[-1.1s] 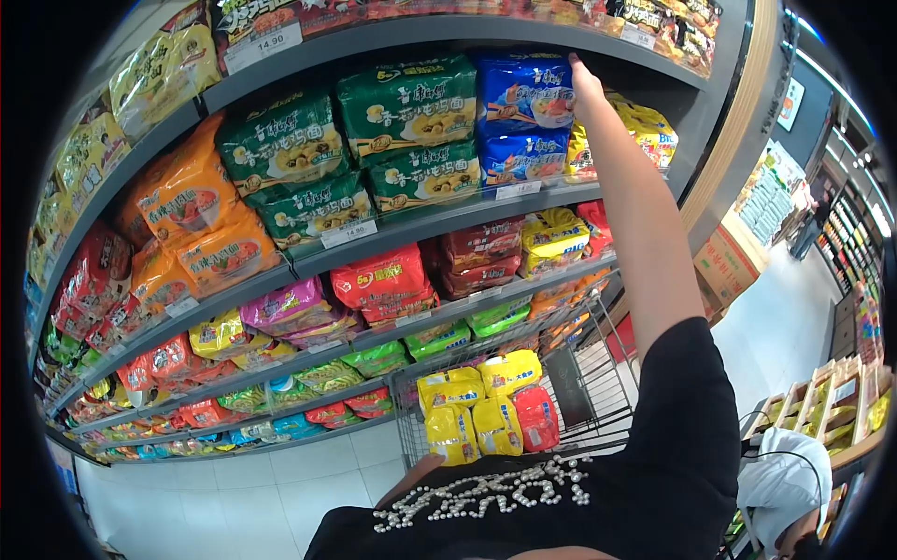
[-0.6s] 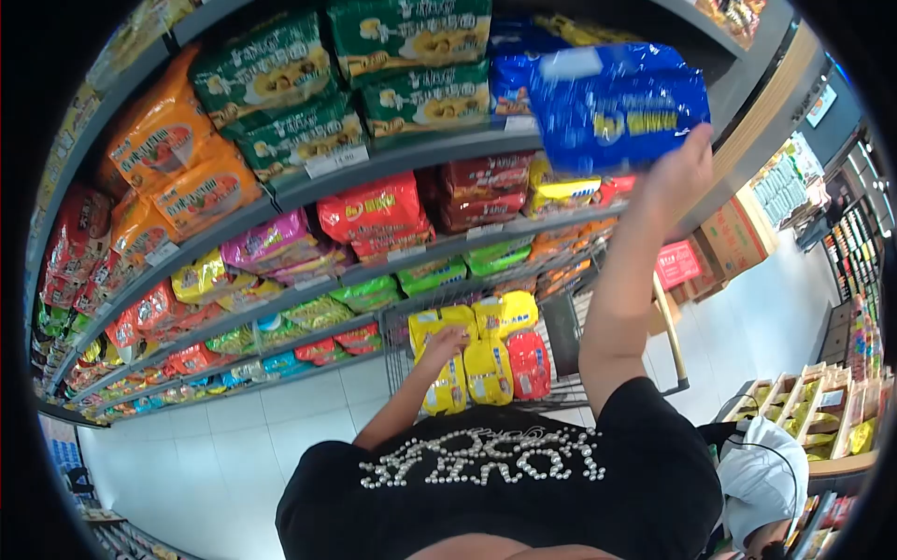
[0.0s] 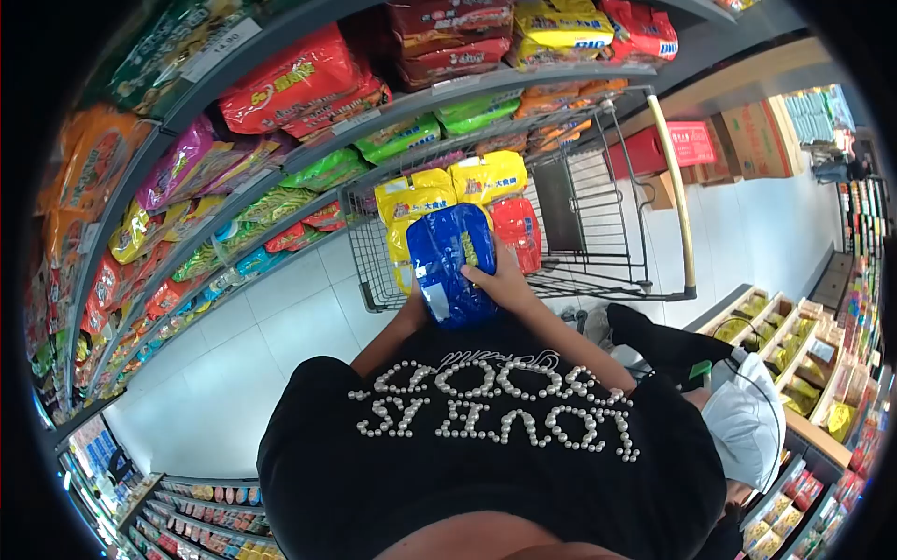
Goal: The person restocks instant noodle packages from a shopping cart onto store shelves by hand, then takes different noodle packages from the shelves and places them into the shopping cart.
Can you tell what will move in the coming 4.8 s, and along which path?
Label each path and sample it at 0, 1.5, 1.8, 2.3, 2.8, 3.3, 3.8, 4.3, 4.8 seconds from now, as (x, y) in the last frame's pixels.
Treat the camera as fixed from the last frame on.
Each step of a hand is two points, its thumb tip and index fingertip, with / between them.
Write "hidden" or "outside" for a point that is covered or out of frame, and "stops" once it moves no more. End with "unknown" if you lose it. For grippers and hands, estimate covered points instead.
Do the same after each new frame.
blue instant noodle multipack: (453, 263) (522, 173) stops
blue instant noodle multipack: hidden hidden hidden hidden (484, 192) (470, 257) (523, 249) (537, 247) (534, 240)
right hand: (467, 264)/(486, 227) (540, 188)/(535, 191) outside unknown

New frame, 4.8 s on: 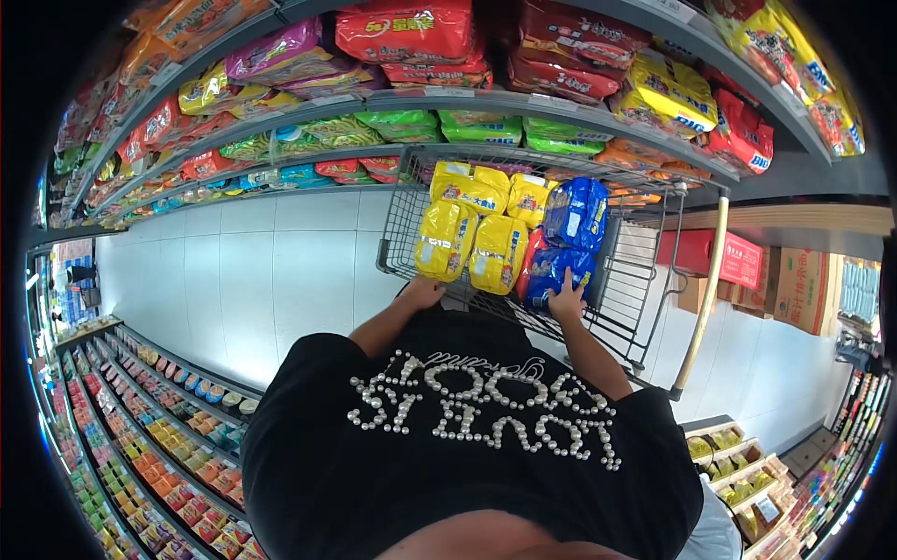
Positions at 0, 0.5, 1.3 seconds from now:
blue instant noodle multipack: (559, 277) (538, 279) (523, 279)
left hand: (442, 289)/(433, 289) (395, 279)/(396, 275) (379, 259)/(383, 258)
right hand: (549, 293)/(570, 268) (514, 296)/(536, 281) (446, 294)/(459, 293)

